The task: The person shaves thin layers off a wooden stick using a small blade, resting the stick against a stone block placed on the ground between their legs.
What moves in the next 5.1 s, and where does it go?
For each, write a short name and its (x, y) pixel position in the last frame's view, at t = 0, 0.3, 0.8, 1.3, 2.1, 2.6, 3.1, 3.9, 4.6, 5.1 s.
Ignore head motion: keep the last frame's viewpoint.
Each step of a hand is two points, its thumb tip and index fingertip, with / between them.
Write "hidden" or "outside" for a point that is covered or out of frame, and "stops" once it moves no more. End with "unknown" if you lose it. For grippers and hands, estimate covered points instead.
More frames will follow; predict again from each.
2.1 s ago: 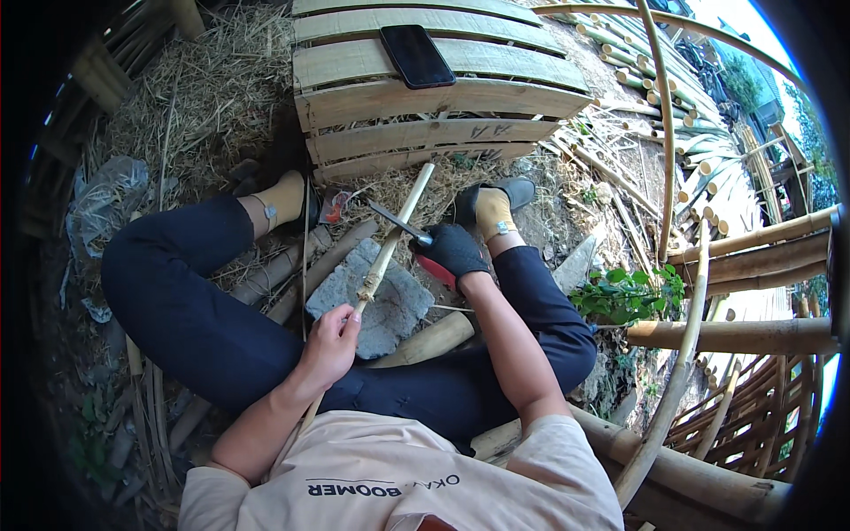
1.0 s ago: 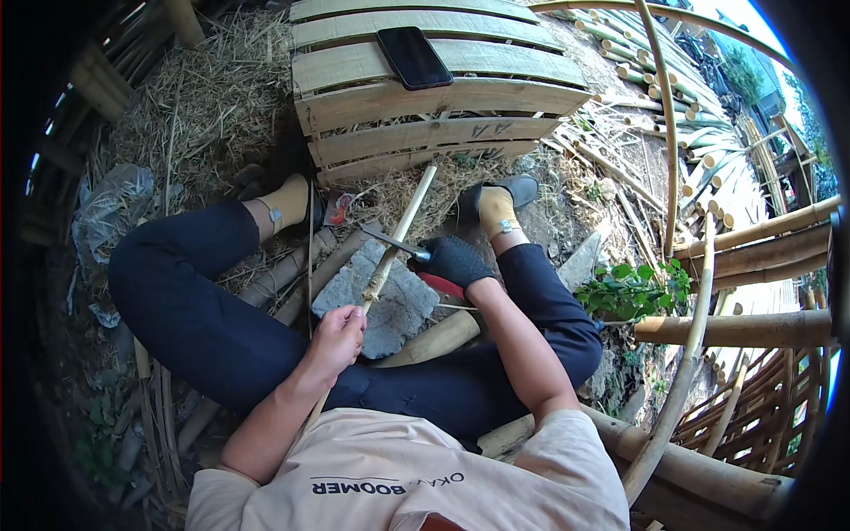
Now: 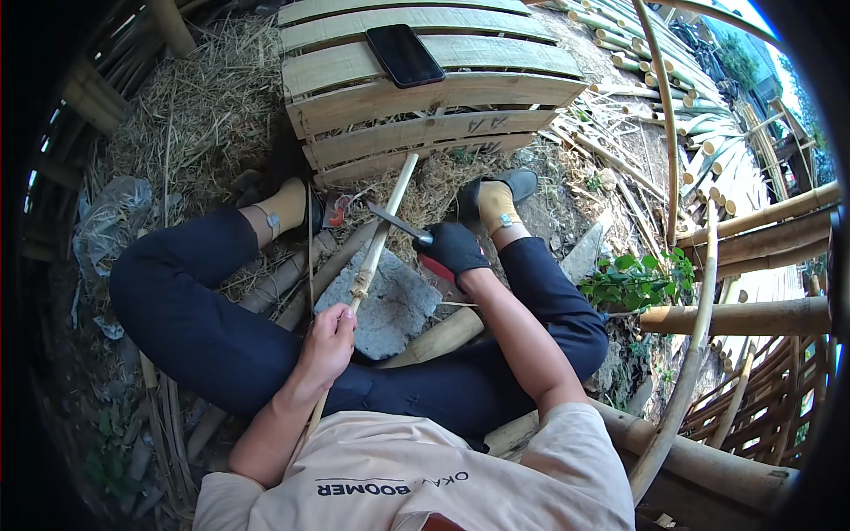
small steel knife: (405, 227) (394, 257) (408, 237) (413, 231) (386, 266) (409, 235) (401, 240) (401, 239) (415, 217) (405, 238)
right hand: (420, 249)/(429, 244) (419, 262)/(425, 259) (427, 256)/(430, 252) (427, 252)/(432, 249) (404, 286)/(411, 279) (424, 251)/(432, 249) (417, 257)/(424, 255) (416, 258)/(421, 256) (433, 243)/(441, 234) (416, 250)/(424, 246)

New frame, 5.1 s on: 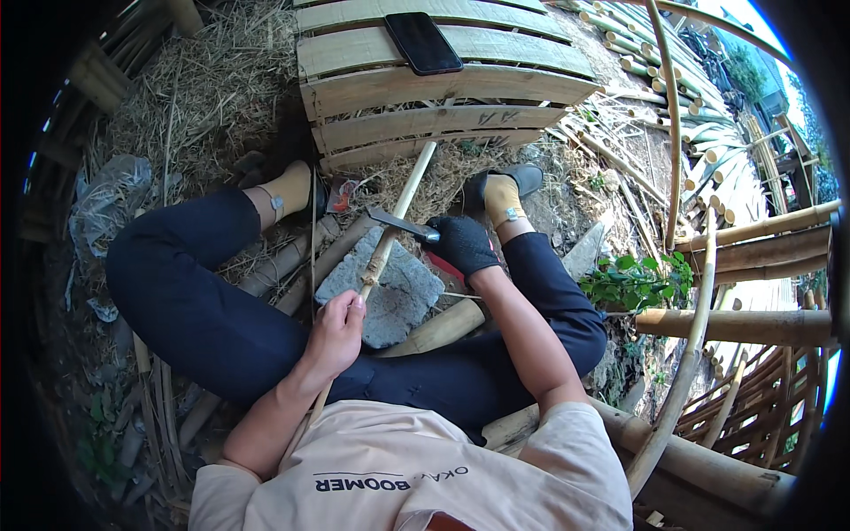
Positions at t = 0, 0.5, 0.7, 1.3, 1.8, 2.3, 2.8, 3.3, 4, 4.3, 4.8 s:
thin pale bamboo stick: (372, 273) (375, 275) (378, 278) (377, 276) (375, 279) (378, 274) (379, 276) (377, 276) (386, 288) (375, 277) (369, 275)
small steel knife: (410, 227) (417, 224) (439, 204) (414, 221) (433, 206) (419, 215) (419, 213) (445, 193) (447, 194) (417, 228) (412, 218)
left hand: (362, 297)/(361, 317) (368, 299)/(368, 319) (371, 301)/(370, 318) (372, 298)/(372, 314) (368, 303)/(369, 321) (369, 302)/(371, 320) (373, 304)/(371, 319) (370, 301)/(370, 316) (375, 313)/(374, 324) (370, 300)/(369, 315) (363, 302)/(366, 317)
right hand: (421, 240)/(429, 236) (426, 237)/(436, 235) (444, 222)/(454, 221) (429, 239)/(438, 234) (444, 223)/(452, 223) (432, 227)/(439, 227) (431, 230)/(439, 228) (447, 213)/(454, 212) (455, 213)/(460, 216) (431, 246)/(438, 242) (427, 235)/(433, 232)

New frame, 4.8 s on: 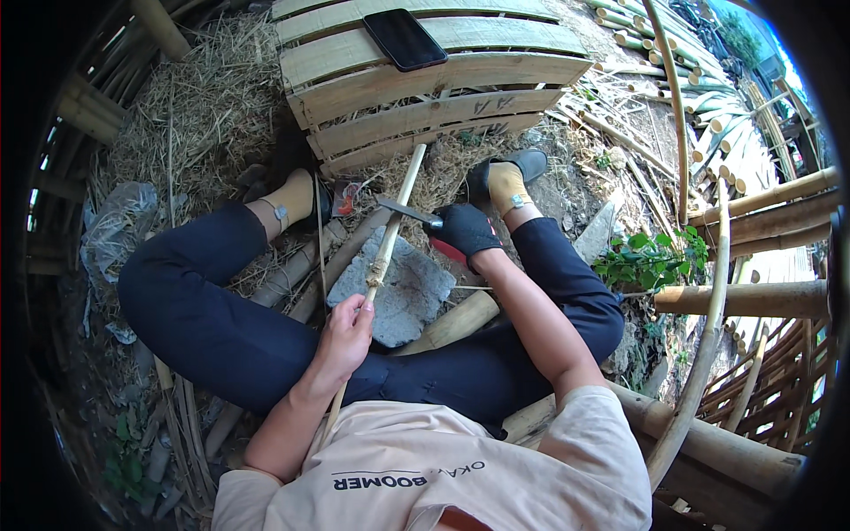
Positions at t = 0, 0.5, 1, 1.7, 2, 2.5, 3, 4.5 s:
small steel knife: (416, 214) (411, 234) (433, 201) (431, 199) (428, 214) (425, 205) (421, 213) (446, 190)
right hand: (432, 229)/(438, 226) (425, 247)/(431, 243) (437, 225)/(445, 223) (443, 221)/(452, 220) (440, 231)/(448, 228) (442, 220)/(448, 217) (438, 226)/(445, 224) (453, 213)/(458, 210)

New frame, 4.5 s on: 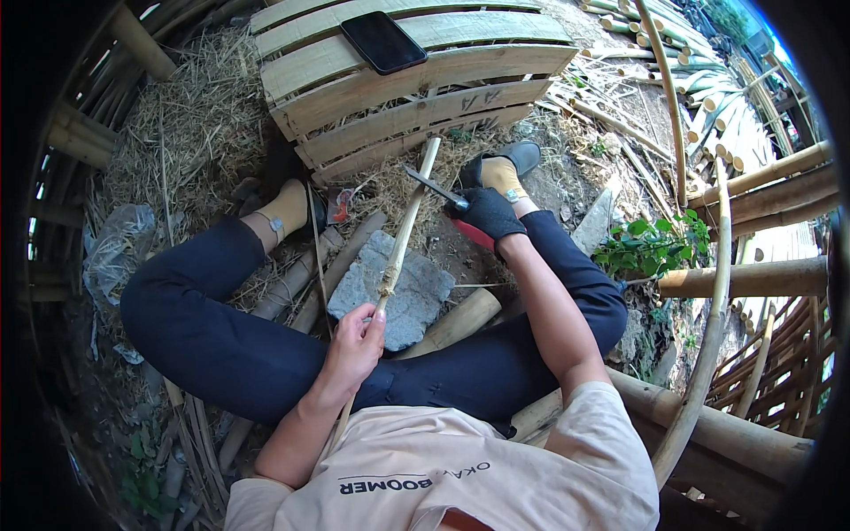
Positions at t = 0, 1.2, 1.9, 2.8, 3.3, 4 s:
small steel knife: (441, 190) (428, 196) (437, 192) (424, 220) (394, 263) (392, 255)
left hand: (386, 313)/(387, 328) (367, 319)/(368, 330) (377, 325)/(379, 337) (372, 311)/(374, 325) (361, 306)/(369, 323) unknown
right hand: (449, 212)/(454, 209) (444, 211)/(451, 210) (447, 214)/(452, 213) (451, 236)/(461, 225) (424, 273)/(430, 257) (407, 274)/(415, 265)

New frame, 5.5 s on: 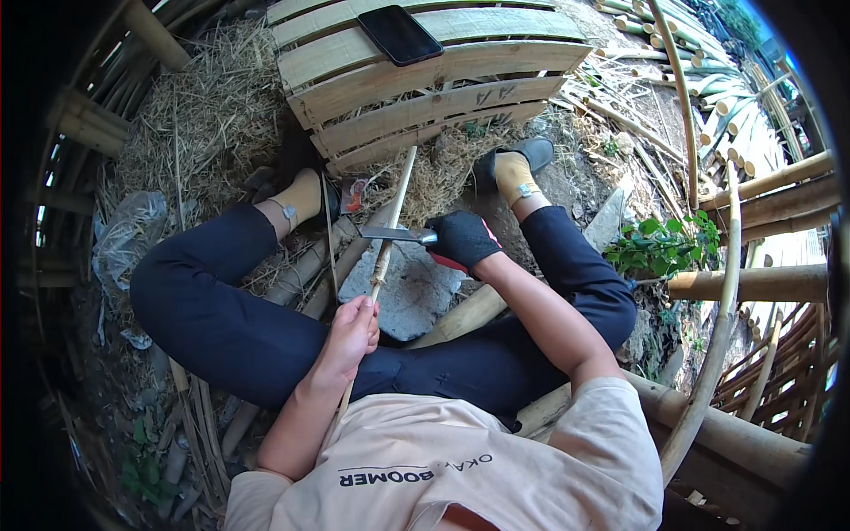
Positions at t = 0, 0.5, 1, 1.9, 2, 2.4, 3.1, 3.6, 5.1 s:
small steel knife: (406, 235) (409, 229) (412, 231) (422, 217) (412, 229) (424, 213) (419, 217) (423, 206) (421, 210)
right hand: (431, 242)/(434, 237) (430, 239)/(437, 234) (431, 241)/(438, 238) (442, 234)/(446, 232) (436, 241)/(441, 237) (442, 232)/(447, 227) (441, 227)/(445, 224) (443, 224)/(449, 220) (442, 221)/(447, 217)

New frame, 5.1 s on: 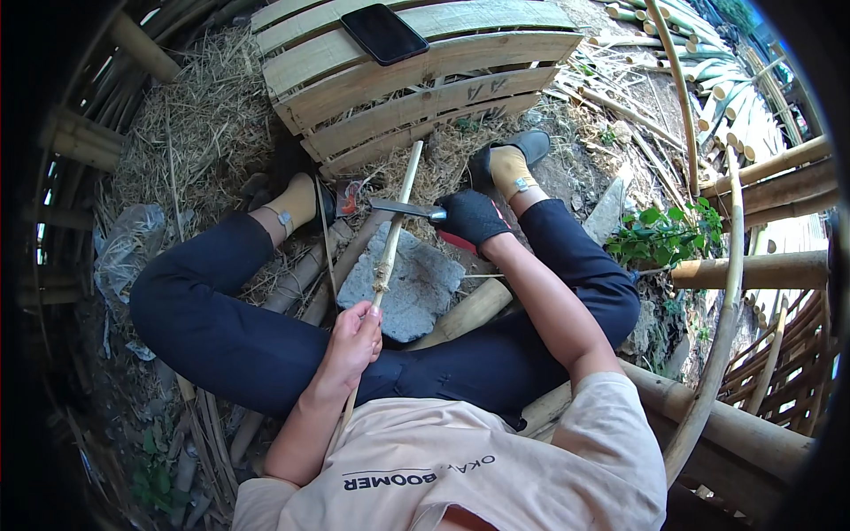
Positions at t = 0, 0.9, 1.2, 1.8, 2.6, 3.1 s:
small steel knife: (416, 210) (419, 202) (408, 215) (433, 190) (438, 176) (428, 191)
right hand: (438, 219)/(442, 215) (443, 216)/(446, 212) (439, 221)/(442, 217) (452, 206)/(456, 204) (451, 203)/(459, 199) (445, 211)/(452, 206)

